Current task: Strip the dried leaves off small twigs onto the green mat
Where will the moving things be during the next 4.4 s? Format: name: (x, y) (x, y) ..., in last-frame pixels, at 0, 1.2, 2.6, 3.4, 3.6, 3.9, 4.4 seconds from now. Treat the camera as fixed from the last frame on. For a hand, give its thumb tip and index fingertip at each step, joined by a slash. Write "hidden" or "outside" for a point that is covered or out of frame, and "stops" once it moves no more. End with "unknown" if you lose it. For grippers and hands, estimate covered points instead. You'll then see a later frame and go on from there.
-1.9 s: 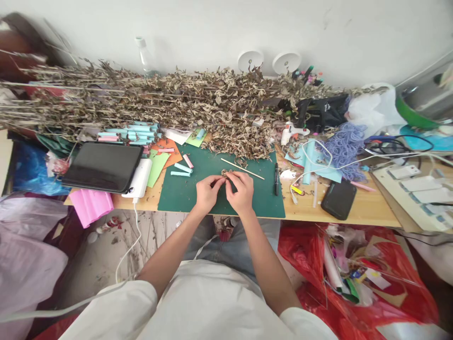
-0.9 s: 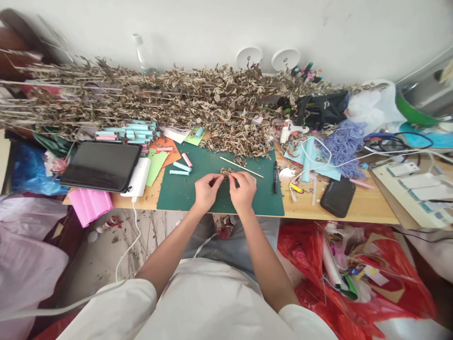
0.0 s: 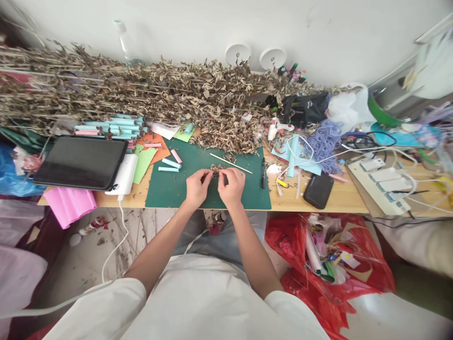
left hand: (212, 174)/(214, 174) (208, 174)/(209, 173) (211, 171)/(219, 166) (216, 170)/(218, 166) (218, 171)/(220, 166) (217, 170)/(222, 170) (219, 171)/(216, 170)

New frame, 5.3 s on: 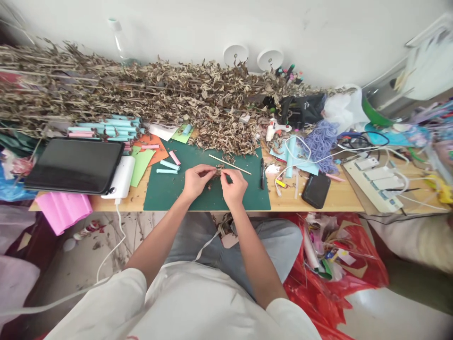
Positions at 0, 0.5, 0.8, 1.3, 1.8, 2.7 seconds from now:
small clump of dried leaves: (219, 170) (219, 169) (220, 169) (221, 168) (221, 169) (211, 164)
left hand: (217, 171)/(216, 169) (218, 172)/(217, 168) (217, 173)/(216, 170) (214, 170)/(216, 169) (212, 186)/(218, 172) (206, 169)/(212, 160)
right hand: (224, 172)/(220, 172) (221, 172)/(217, 169) (219, 174)/(216, 173) (225, 171)/(219, 168) (231, 175)/(225, 165) (219, 169)/(212, 163)

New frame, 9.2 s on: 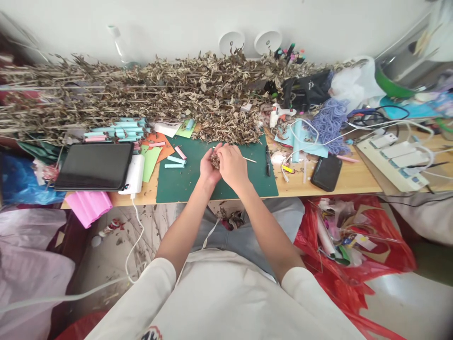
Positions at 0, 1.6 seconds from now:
left hand: (214, 148)/(223, 141) (207, 138)/(211, 127)
right hand: (220, 153)/(217, 155) (208, 138)/(213, 122)

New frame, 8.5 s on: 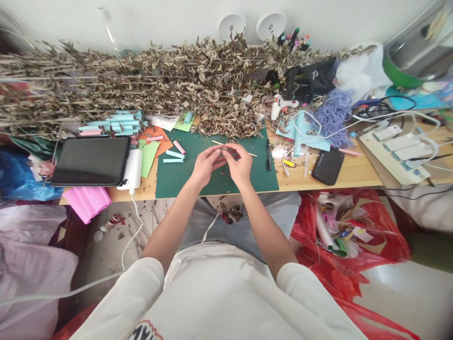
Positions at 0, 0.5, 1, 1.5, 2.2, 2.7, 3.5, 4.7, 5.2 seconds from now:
small clump of dried leaves: (225, 149) (226, 155) (223, 158) (224, 156) (222, 156) (233, 160) (234, 160) (225, 159) (233, 160)
left hand: (222, 148)/(224, 145) (222, 156)/(219, 147) (221, 158)/(220, 155) (220, 157)/(218, 154) (220, 158)/(219, 154) (219, 158)/(216, 155) (220, 158)/(217, 156) (221, 159)/(220, 155) (219, 159)/(216, 157)
right hand: (224, 151)/(223, 147) (223, 156)/(221, 151) (223, 158)/(220, 159) (223, 158)/(221, 154) (223, 159)/(219, 154) (227, 159)/(224, 158) (228, 158)/(226, 157) (223, 161)/(221, 157) (228, 159)/(226, 157)

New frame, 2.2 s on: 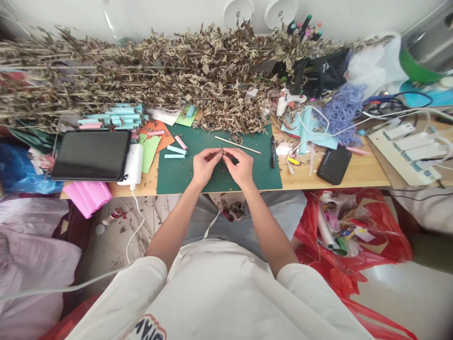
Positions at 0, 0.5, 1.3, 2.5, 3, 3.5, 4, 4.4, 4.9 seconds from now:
small clump of dried leaves: (224, 152) (235, 157) (237, 157) (228, 155) (236, 156) (226, 153) (236, 156) (231, 158) (228, 155)

